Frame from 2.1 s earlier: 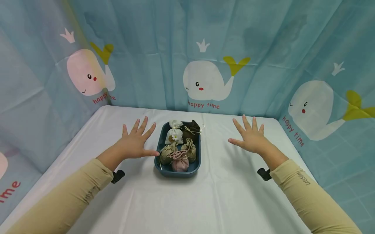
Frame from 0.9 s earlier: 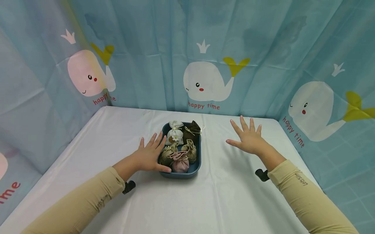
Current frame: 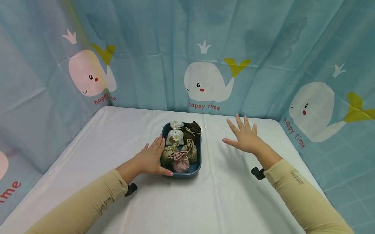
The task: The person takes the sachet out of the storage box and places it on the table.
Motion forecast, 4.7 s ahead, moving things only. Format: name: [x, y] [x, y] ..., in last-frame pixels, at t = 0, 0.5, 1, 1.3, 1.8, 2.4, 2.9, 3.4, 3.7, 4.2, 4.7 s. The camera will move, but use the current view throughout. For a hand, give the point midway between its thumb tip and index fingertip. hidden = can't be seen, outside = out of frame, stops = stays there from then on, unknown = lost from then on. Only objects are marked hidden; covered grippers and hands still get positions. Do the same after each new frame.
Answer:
right hand: [222, 130] [216, 128] [205, 128] [198, 133] [187, 140] [186, 145] [186, 148] [189, 150] [189, 147] [191, 143] [193, 137]

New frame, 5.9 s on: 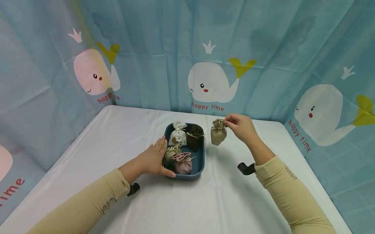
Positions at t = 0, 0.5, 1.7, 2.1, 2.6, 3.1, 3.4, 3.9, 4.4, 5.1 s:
tan drawstring sachet: [218, 134] [226, 133] [230, 141] stops
right hand: [221, 123] [229, 124] [233, 131] [233, 131] [234, 128] [227, 123] [217, 125] [200, 132] [189, 144] [181, 156]

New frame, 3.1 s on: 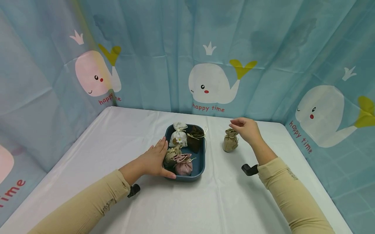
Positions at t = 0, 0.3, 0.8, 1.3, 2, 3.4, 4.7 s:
pink drawstring sachet: [184, 166] [184, 166] [184, 166] [184, 166] [184, 166] [186, 163] [199, 145]
right hand: [227, 124] [217, 126] [201, 133] [189, 145] [182, 157] [187, 151] [202, 131]

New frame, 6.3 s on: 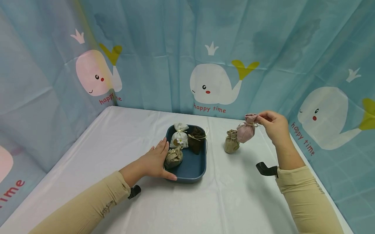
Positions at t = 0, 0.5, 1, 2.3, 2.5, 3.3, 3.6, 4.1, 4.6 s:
pink drawstring sachet: [246, 131] [252, 136] [251, 142] [246, 147] stops
right hand: [255, 116] [261, 123] [259, 129] [251, 136] [252, 137] [251, 129] [242, 125] [227, 124] [213, 126]

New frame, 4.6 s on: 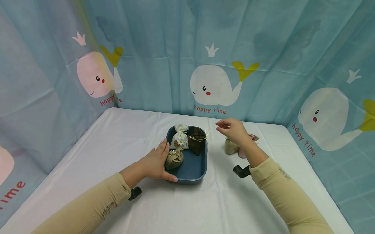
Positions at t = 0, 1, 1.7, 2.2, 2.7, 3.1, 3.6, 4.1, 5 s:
tan drawstring sachet: [174, 159] [174, 159] [174, 159] [174, 159] [173, 160] [180, 163] [183, 156] [187, 150] [200, 141]
right hand: [213, 127] [183, 140] [174, 148] [173, 153] [174, 154] [178, 151] [183, 143] [187, 138] [202, 128]

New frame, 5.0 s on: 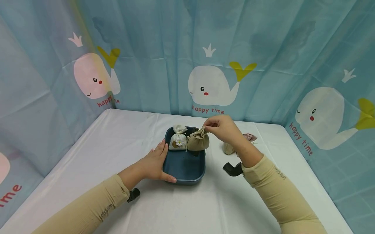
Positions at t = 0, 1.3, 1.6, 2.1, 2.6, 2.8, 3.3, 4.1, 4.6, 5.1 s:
tan drawstring sachet: [198, 141] [223, 142] [225, 145] [226, 151] [226, 153] stops
right hand: [200, 129] [227, 130] [229, 134] [231, 141] [232, 144] [231, 145] [231, 146] [232, 142] [231, 137] [222, 132]

